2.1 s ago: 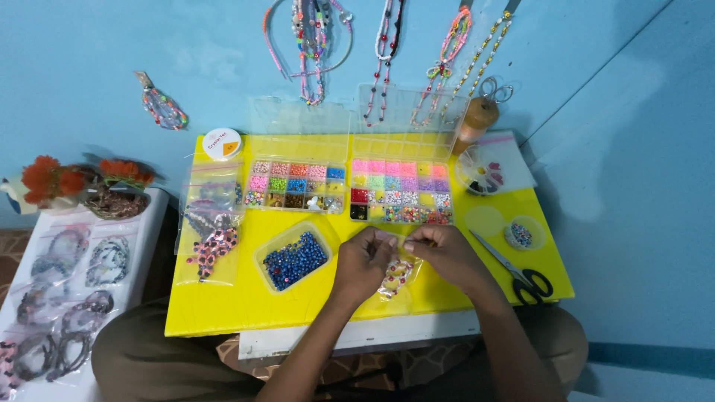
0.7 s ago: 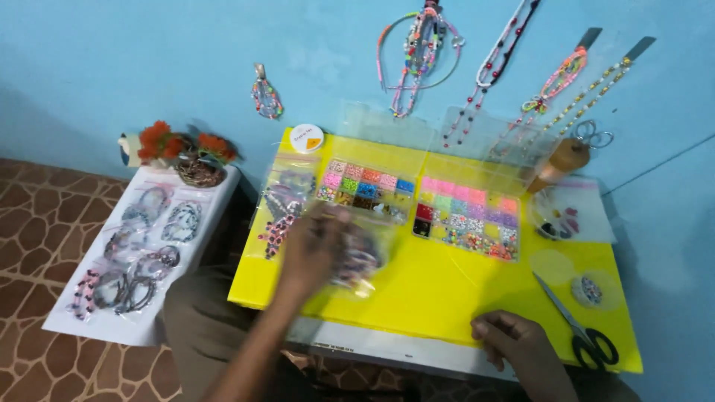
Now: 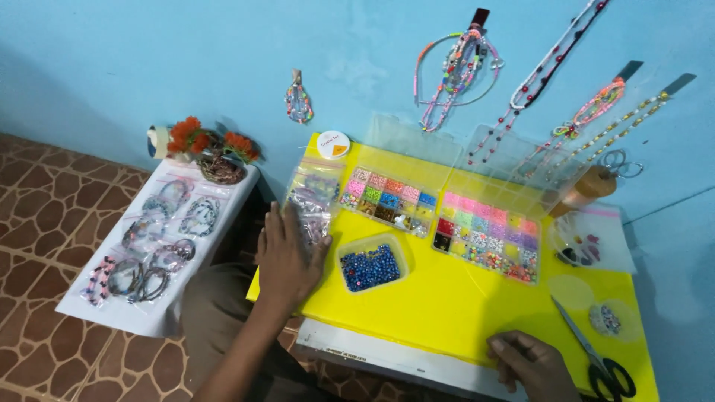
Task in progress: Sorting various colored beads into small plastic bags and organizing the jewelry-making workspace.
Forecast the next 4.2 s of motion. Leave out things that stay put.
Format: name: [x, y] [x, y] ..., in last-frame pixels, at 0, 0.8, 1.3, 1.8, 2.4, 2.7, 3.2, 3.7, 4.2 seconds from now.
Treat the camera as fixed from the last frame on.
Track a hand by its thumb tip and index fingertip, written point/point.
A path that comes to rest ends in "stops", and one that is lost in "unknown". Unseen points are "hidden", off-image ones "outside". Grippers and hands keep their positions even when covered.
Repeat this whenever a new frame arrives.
clear zip bag of pink beads: [311, 221] [312, 212] [315, 214] [310, 239] stops
white spool of clear cord: [333, 144] [333, 144] [333, 144] [333, 144] [333, 144] [335, 141] [335, 136] [388, 137] [472, 274]
plastic tub of blue beads: [372, 265] [372, 265] [372, 265] [376, 266] [395, 276] [391, 268] stops
left hand: [329, 238]/[292, 202] [333, 235]/[322, 197] [332, 232]/[322, 194] [386, 295]/[378, 232] [395, 262]/[397, 215] [339, 148]/[327, 131] [346, 147]/[323, 124] [393, 129]/[386, 121] [467, 269]/[471, 251]
right hand: [493, 340]/[488, 350] [495, 342]/[489, 352] [496, 342]/[491, 356] [502, 337]/[499, 336] [567, 336]/[565, 324] [563, 329]/[564, 319] stops

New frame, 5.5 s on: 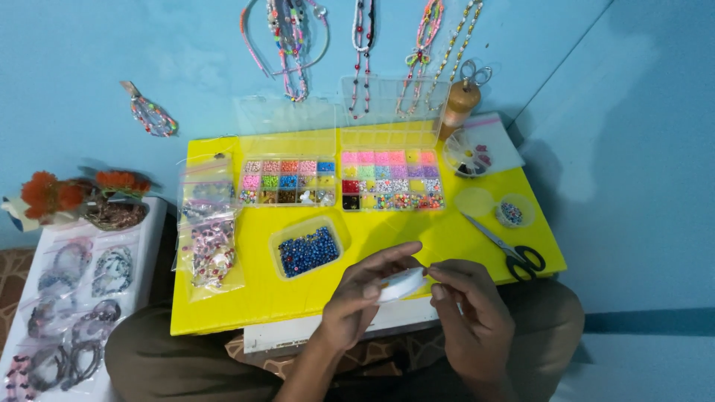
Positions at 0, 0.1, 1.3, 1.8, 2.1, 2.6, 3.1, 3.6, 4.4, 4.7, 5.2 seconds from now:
white spool of clear cord: [401, 285] [402, 286] [418, 266] [411, 277] [415, 278] [421, 282] [400, 281] [328, 253] [299, 243] [291, 241] [268, 238]
left hand: [378, 290]/[417, 248] [383, 295]/[417, 249] [412, 284]/[412, 256] [404, 285]/[401, 260] [413, 294]/[405, 267] [418, 302]/[412, 274] [395, 285]/[392, 259] [335, 262]/[325, 236] [308, 252]/[302, 233] [301, 248]/[296, 233] [278, 243]/[271, 227]
right hand: [436, 290]/[432, 271] [435, 291]/[430, 275] [438, 267]/[438, 267] [433, 275]/[437, 265] [439, 274]/[437, 266] [445, 272]/[440, 269] [449, 265]/[444, 266] [464, 257]/[461, 259] [538, 235]/[530, 240] stops

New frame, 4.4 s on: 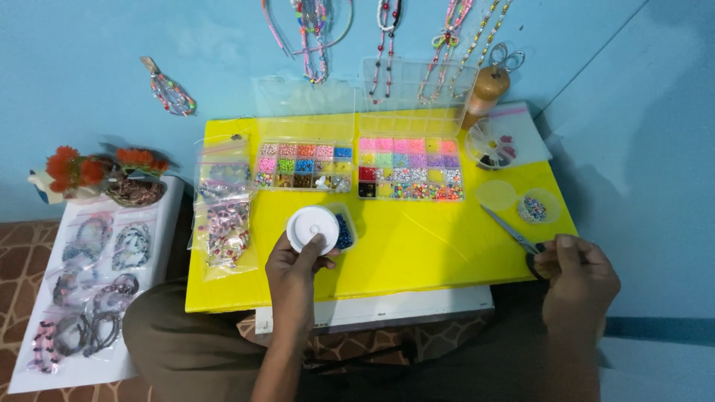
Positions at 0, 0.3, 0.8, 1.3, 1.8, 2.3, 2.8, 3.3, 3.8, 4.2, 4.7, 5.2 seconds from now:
white spool of clear cord: [313, 230] [304, 228] [281, 223] [282, 225] [270, 227] [226, 233] [305, 259] [308, 259] [313, 260] [315, 261] [311, 260] [322, 230]
left hand: [321, 240]/[316, 220] [314, 236]/[310, 220] [292, 229]/[284, 213] [294, 230]/[286, 214] [282, 233]/[271, 216] [240, 239]/[237, 229] [312, 264]/[311, 255] [313, 263]/[314, 254] [318, 263]/[320, 254] [320, 263]/[323, 256] [314, 262]/[316, 253] [324, 235]/[325, 221]
right hand: [564, 235]/[556, 240] [561, 235]/[552, 238] [561, 236]/[556, 239] [572, 238]/[566, 244] [591, 241]/[584, 250] [599, 244]/[595, 247] [463, 224]/[463, 221] [444, 210]/[444, 210] [439, 204]/[449, 217] [445, 151]/[456, 158] [397, 195]/[402, 182] [402, 186]/[408, 185]

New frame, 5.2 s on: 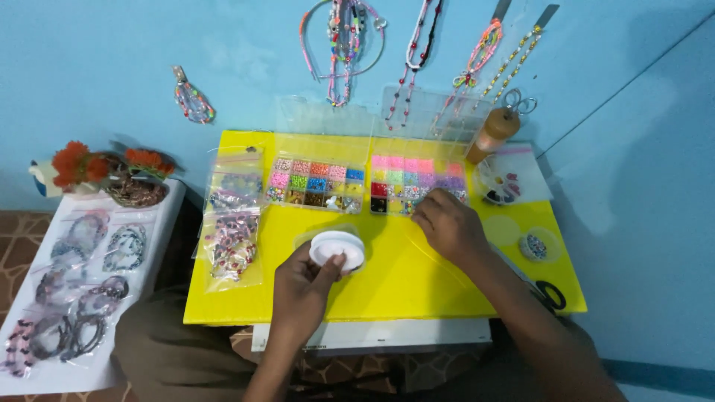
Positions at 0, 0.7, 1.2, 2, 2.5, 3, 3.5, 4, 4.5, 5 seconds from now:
white spool of clear cord: [337, 251] [247, 208] [234, 205] [227, 203] [232, 206] [225, 203] [219, 200] [243, 205] [344, 186] [418, 177]
left hand: [340, 257]/[340, 243] [261, 211]/[260, 212] [251, 207]/[243, 198] [243, 207]/[233, 195] [246, 209]/[235, 199] [240, 209]/[229, 198] [232, 205]/[224, 192] [259, 208]/[243, 196] [345, 195]/[342, 182] [408, 188]/[412, 176]
right hand: [414, 214]/[420, 214] [456, 265]/[444, 281] [508, 242]/[504, 236] [520, 235]/[508, 235] [520, 244]/[514, 241] [518, 238]/[506, 245] [520, 245]/[517, 244] [553, 237]/[541, 243] [518, 226]/[514, 225] [470, 202]/[466, 203]

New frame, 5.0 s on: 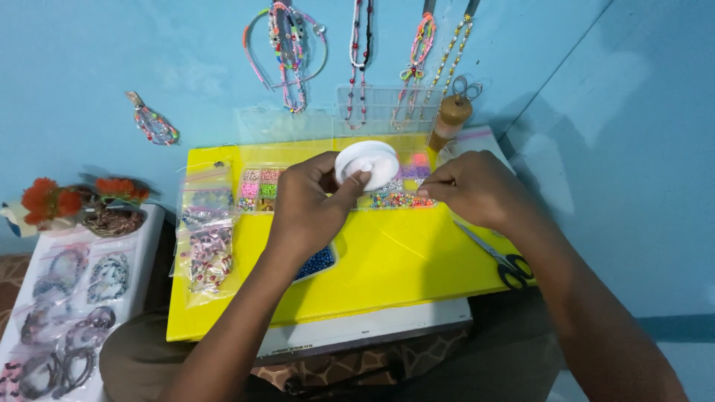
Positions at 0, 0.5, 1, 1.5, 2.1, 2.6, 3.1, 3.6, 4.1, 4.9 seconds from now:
white spool of clear cord: [366, 165] [315, 167] [351, 200] [328, 204] [320, 207] [334, 228] [339, 234] [342, 237] stops
black-handled scissors: [499, 258] [499, 258] [499, 258] [499, 258] [499, 258] [499, 258] [501, 255] [501, 265] [490, 261] [428, 321]
left hand: [358, 177]/[362, 165] [317, 178]/[319, 172] [357, 209]/[358, 205] [336, 211]/[338, 210] [333, 212]/[334, 213] [354, 230]/[356, 230] [355, 236]/[366, 233] [358, 239]/[365, 230] stops
right hand: [424, 184]/[423, 186] [466, 204]/[464, 207] [392, 250]/[389, 217] [372, 242]/[368, 247] [414, 221]/[409, 224] [418, 218]/[412, 219] [497, 261]/[496, 250] [499, 283]/[509, 267] [491, 280]/[488, 267] [439, 353]/[425, 328]

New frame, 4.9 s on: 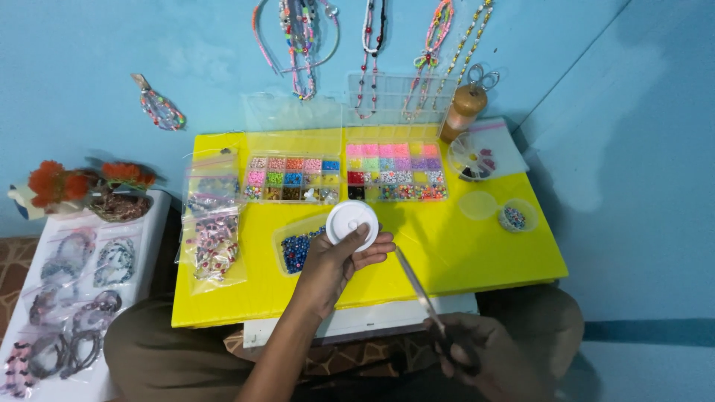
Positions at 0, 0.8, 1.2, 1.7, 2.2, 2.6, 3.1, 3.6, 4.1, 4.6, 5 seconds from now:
white spool of clear cord: [352, 226] [340, 221] [354, 227] [369, 231] [372, 230] [373, 229] [375, 237] [378, 248] [382, 255] [379, 257] [369, 255]
black-handled scissors: [433, 316] [438, 304] [484, 264] [485, 265] [485, 265] [485, 265] [485, 265] [485, 265] [485, 265] [485, 265] hidden
left hand: [368, 229]/[374, 219] [357, 224]/[362, 214] [369, 229]/[377, 220] [383, 235]/[387, 222] [385, 234]/[390, 223] [387, 234]/[393, 223] [384, 243]/[390, 231] [382, 246]/[399, 221] [384, 243]/[405, 232] [383, 241]/[398, 229] [377, 240]/[384, 227]
right hand: [444, 348]/[430, 323] [460, 332]/[438, 314] [494, 285]/[491, 270] [390, 261]/[389, 242] [389, 256]/[391, 244] [386, 259]/[391, 241] [397, 270]/[401, 265] [396, 269]/[394, 264] [415, 252]/[414, 254] [400, 256]/[400, 256] [433, 243]/[424, 238]

